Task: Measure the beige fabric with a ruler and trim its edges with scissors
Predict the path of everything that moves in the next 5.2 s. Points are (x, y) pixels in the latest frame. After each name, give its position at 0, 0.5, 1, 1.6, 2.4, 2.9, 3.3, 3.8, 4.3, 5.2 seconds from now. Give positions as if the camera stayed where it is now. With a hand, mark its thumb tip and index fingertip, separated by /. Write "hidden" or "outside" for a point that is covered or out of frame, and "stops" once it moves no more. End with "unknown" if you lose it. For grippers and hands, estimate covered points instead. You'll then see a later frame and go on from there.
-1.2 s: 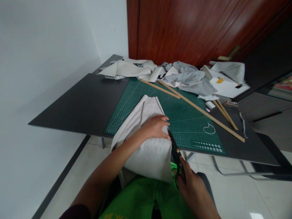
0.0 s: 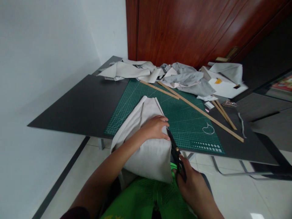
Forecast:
black scissors: (177, 152) (177, 151) (177, 151) (177, 150) (177, 149) (176, 148) (176, 149) (176, 148) stops
left hand: (168, 141)/(169, 129) (169, 141)/(171, 122) (171, 140)/(170, 120) stops
right hand: (179, 170)/(178, 156) (180, 171)/(178, 155) (179, 170)/(178, 155) (180, 171)/(177, 155) (179, 167)/(177, 153) (176, 164)/(176, 153) (177, 165)/(176, 153) (178, 165)/(176, 152) (176, 162)/(176, 151) (176, 161)/(175, 149)

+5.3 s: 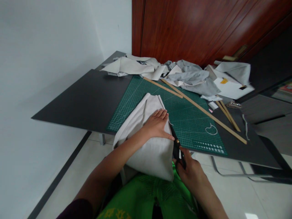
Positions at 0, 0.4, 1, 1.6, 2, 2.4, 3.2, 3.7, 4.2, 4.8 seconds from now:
black scissors: (178, 145) (178, 144) (177, 143) (177, 143) (177, 143) (178, 142) (177, 140) (177, 140) (176, 139) (178, 154)
folded beige fabric: (147, 139) (147, 139) (147, 140) (148, 140) (148, 140) (147, 140) (148, 140) (147, 140) (146, 140) (144, 146)
left hand: (175, 139)/(168, 115) (175, 138)/(169, 115) (174, 140)/(168, 115) (175, 140)/(168, 114) (175, 140)/(169, 115) (175, 140)/(169, 115) (174, 140)/(168, 114) (174, 139)/(168, 113) (175, 142)/(166, 115) (167, 134)/(166, 128)
right hand: (177, 159)/(177, 148) (178, 160)/(177, 148) (176, 156)/(177, 146) (176, 156)/(176, 145) (176, 156)/(177, 145) (177, 156)/(177, 145) (176, 153)/(175, 142) (177, 153)/(176, 142) (176, 151)/(176, 141) (177, 170)/(178, 159)

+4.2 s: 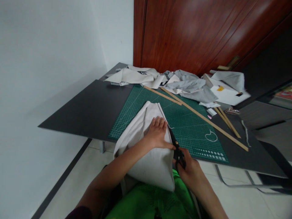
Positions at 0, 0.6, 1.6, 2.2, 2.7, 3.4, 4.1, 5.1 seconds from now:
black scissors: (177, 147) (179, 161) (176, 161) stops
left hand: (176, 149)/(166, 122) (168, 141)/(167, 135) (168, 140)/(170, 133) stops
right hand: (177, 159)/(176, 148) (179, 179)/(179, 167) (177, 173)/(176, 164) (178, 174)/(177, 167) (176, 172)/(175, 164) (178, 170)/(177, 164) (177, 171)/(176, 164) (175, 172)/(175, 165)

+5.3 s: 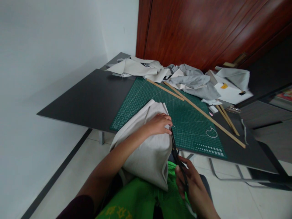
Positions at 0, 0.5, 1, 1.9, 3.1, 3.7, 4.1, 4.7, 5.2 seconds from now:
left hand: (170, 134)/(171, 128) (171, 134)/(170, 127) (171, 134)/(170, 128) (170, 134)/(170, 127) (170, 132)/(170, 127) (169, 132)/(169, 125) (170, 135)/(169, 121) (167, 134)/(166, 122) (164, 124)/(168, 121)
right hand: (176, 164)/(176, 158) (176, 164)/(175, 158) (175, 165)/(175, 158) (176, 162)/(176, 156) (175, 164)/(174, 156) (176, 162)/(175, 157) (181, 163)/(179, 156) (182, 175)/(183, 161) (177, 170)/(179, 156)

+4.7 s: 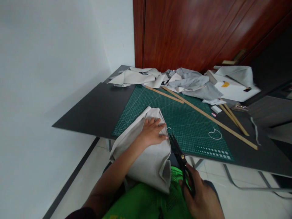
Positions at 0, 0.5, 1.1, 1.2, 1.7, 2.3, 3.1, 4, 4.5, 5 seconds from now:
black scissors: (182, 159) (179, 157) (176, 154) stops
left hand: (166, 138)/(165, 126) (163, 128)/(167, 125) (164, 130)/(169, 128) (164, 131)/(169, 127) (165, 136)/(169, 129) stops
right hand: (184, 181)/(185, 166) (178, 176)/(180, 161) (176, 173)/(177, 159) (176, 173)/(177, 159) (176, 174)/(176, 160) (176, 174)/(176, 159) (176, 174)/(176, 160) (177, 174)/(177, 160) (176, 171)/(176, 158) (176, 170)/(176, 158)

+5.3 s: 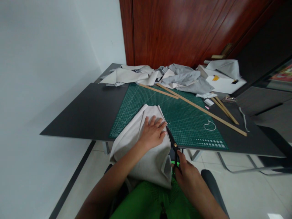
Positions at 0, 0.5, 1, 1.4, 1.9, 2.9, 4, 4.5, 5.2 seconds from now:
black scissors: (175, 147) (175, 146) (175, 146) (175, 146) (175, 146) (207, 140) (180, 135) (182, 133) (180, 127)
left hand: (166, 132)/(166, 123) (165, 132)/(167, 124) (166, 133)/(166, 124) (166, 133)/(166, 124) (166, 133)/(166, 124) (171, 131)/(168, 120) (165, 127)/(165, 118) (171, 134)/(169, 122) (171, 134)/(169, 119)
right hand: (177, 165)/(175, 152) (176, 162)/(175, 151) (176, 162)/(175, 152) (175, 162)/(175, 151) (177, 161)/(175, 150) (205, 144)/(208, 140) (191, 136)/(191, 145) (188, 136)/(185, 135) (187, 127)/(184, 127)

